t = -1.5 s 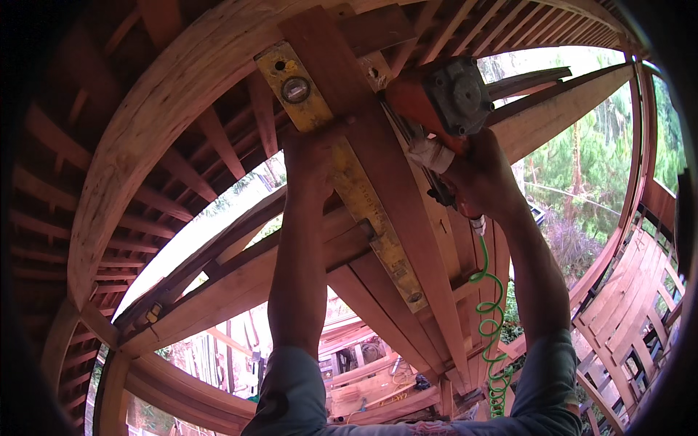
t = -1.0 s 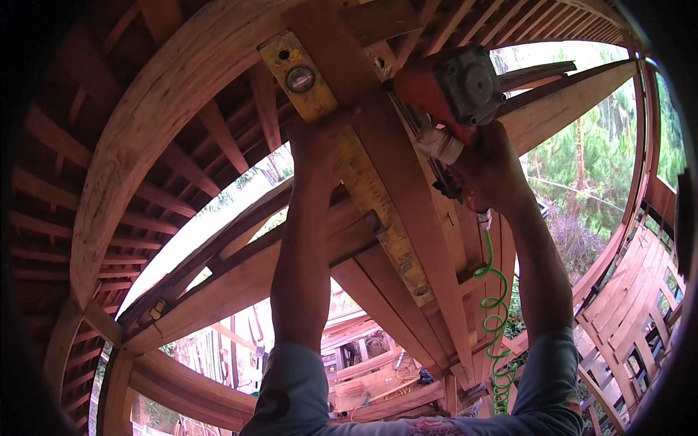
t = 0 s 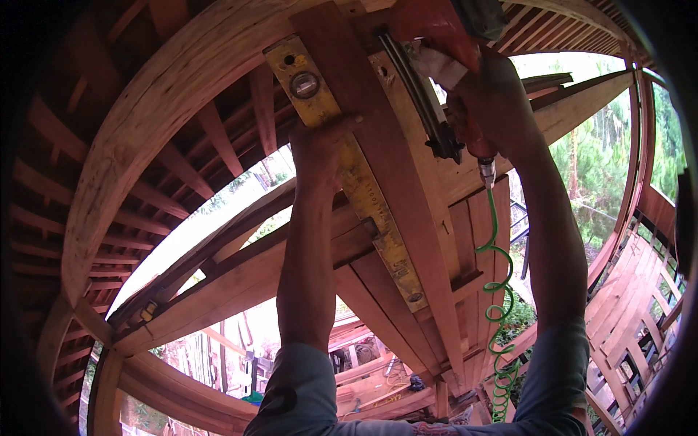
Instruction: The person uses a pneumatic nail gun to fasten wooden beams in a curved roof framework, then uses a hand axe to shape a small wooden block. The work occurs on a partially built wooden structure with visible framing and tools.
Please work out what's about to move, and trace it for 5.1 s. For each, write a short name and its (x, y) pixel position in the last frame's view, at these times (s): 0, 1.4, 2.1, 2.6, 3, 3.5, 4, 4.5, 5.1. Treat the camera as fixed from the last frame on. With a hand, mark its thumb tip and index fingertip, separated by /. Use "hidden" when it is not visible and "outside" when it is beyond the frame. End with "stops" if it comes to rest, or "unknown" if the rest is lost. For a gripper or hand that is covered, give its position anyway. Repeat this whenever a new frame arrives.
orange pneumatic nail gun with green hose: (449, 60) (428, 53) (426, 51) (430, 49) (449, 53) (444, 65) (524, 212) (516, 247) (521, 255)
left hand: (357, 115)/(343, 90) (360, 114)/(328, 88) (360, 103)/(321, 71) (353, 101)/(329, 77) (352, 100)/(334, 77) (353, 102)/(324, 74) (352, 102)/(338, 83) (349, 95)/(336, 80) (351, 96)/(340, 81)
right hand: (428, 63)/(438, 72) (407, 65)/(413, 64) (405, 82)/(415, 68) (415, 59)/(423, 57) (438, 59)/(446, 69) (441, 79)/(446, 78) (507, 246)/(514, 221) (503, 274)/(506, 258) (512, 281)/(512, 258)

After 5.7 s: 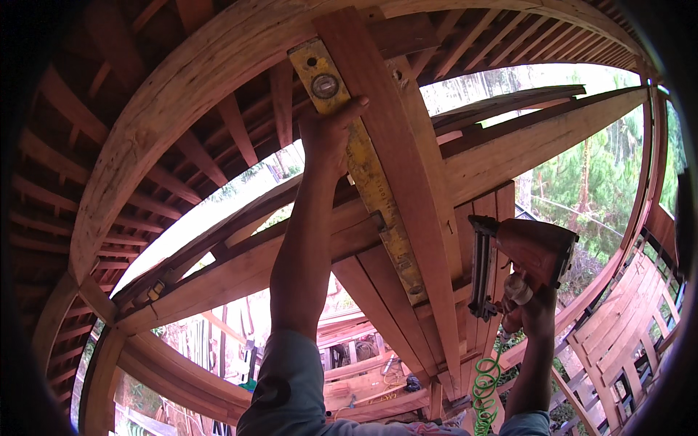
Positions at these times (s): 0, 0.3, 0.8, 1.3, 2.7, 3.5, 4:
yellow spirit level: (366, 174) (367, 174) (302, 200) (240, 169) (277, 220) (308, 207) (308, 207)
orange pneumatic nail gun with green hose: (522, 262) (522, 263) (532, 277) (525, 276) (526, 306) (539, 305) (536, 287)
left hand: (365, 98)/(356, 83) (367, 99)/(345, 77) (333, 96)/(328, 87) (280, 157)/(277, 136) (323, 198)/(320, 194) (352, 13)/(343, 21) (347, 11)/(341, 18)
right hand: (511, 281)/(516, 264) (510, 283)/(515, 264) (526, 298)/(527, 285) (524, 288)/(527, 299) (521, 314)/(525, 323) (530, 325)/(543, 303) (525, 307)/(534, 290)

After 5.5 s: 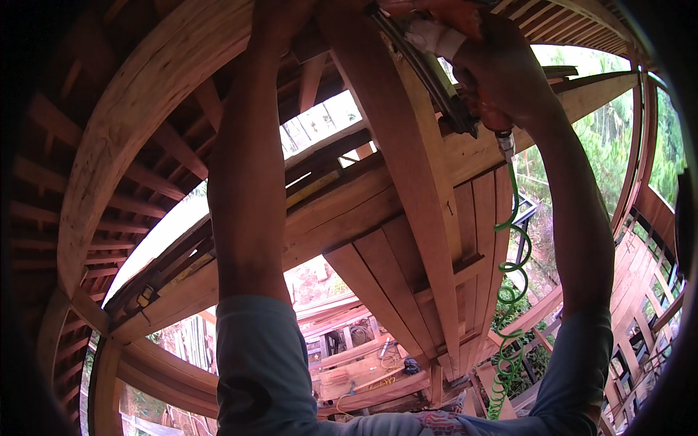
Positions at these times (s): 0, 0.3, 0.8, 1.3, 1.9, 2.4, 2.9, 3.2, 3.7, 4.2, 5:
yellow spirit level: (303, 191) (303, 191) (303, 191) (303, 191) (303, 191) (276, 213) (195, 227) (320, 215) (389, 201) (375, 175) (369, 169)
orange pneumatic nail gun with green hose: (445, 44) (444, 44) (445, 42) (476, 47) (520, 316) (491, 345) (494, 350) (486, 352) (489, 356) (490, 358) (485, 355)
left hand: outside outside outside outside (262, 108)/(250, 96) (251, 238)/(236, 224) (195, 214)/(183, 198) (292, 194)/(279, 169) (383, 162)/(371, 154) (395, 166)/(354, 148) (398, 168)/(361, 154)
right hand: (418, 20)/(422, 18) (412, 21)/(418, 14) (409, 18)/(424, 22) (455, 32)/(470, 55) (507, 333)/(513, 323) (481, 355)/(485, 363) (484, 356)/(488, 367) (476, 358)/(480, 367) (478, 364)/(478, 368) (479, 362)/(481, 370) (473, 360)/(477, 365)

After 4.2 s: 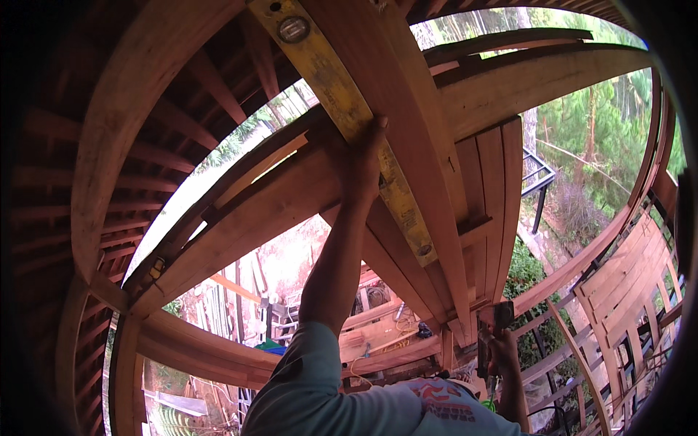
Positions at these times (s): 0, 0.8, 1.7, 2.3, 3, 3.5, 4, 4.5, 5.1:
yellow spirit level: (360, 129) (358, 123) (355, 122) (357, 120) (355, 125) (226, 163) (281, 152) (279, 135) hidden
orange pneumatic nail gun with green hose: (495, 329) (490, 325) (486, 323) (485, 324) (483, 320) (487, 325) (482, 334) (488, 342) (504, 347)
left hand: (384, 119)/(343, 103) (390, 122)/(352, 109) (392, 123)/(359, 109) (387, 120)/(376, 115) (379, 124)/(369, 119) (242, 177)/(230, 170) (275, 174)/(270, 174) (247, 185)/(244, 180) (343, 238)/(330, 229)
right hand: (484, 332)/(486, 341) (478, 329)/(482, 335) (475, 329)/(478, 336) (474, 329)/(477, 336) (471, 329)/(477, 334) (475, 333)/(479, 335) (471, 341)/(475, 346) (477, 348)/(479, 351) (494, 352)/(494, 359)

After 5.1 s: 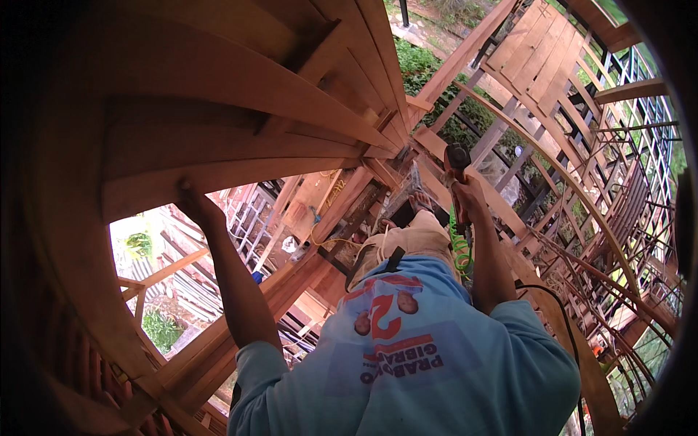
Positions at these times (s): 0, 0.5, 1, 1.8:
orange pneumatic nail gun with green hose: (456, 168) (453, 169) (435, 171) (444, 170)
left hand: (187, 179)/(172, 178) (184, 188)/(185, 180) (210, 176)/(199, 173) (219, 174)/(195, 182)
right hand: (448, 179)/(452, 186) (442, 179)/(448, 181) (425, 185)/(432, 186) (432, 182)/(439, 182)

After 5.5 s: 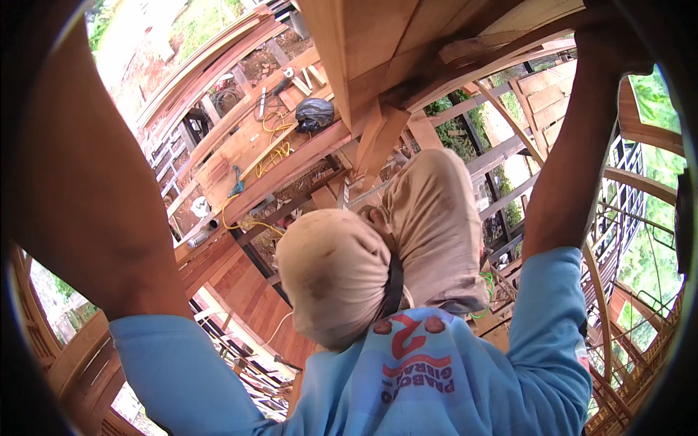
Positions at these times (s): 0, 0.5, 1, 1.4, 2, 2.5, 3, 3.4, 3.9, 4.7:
short wooden board: (378, 142) (378, 142) (378, 142) (378, 142) (378, 134) (378, 128) (371, 141) (342, 147) (307, 144) (249, 157)

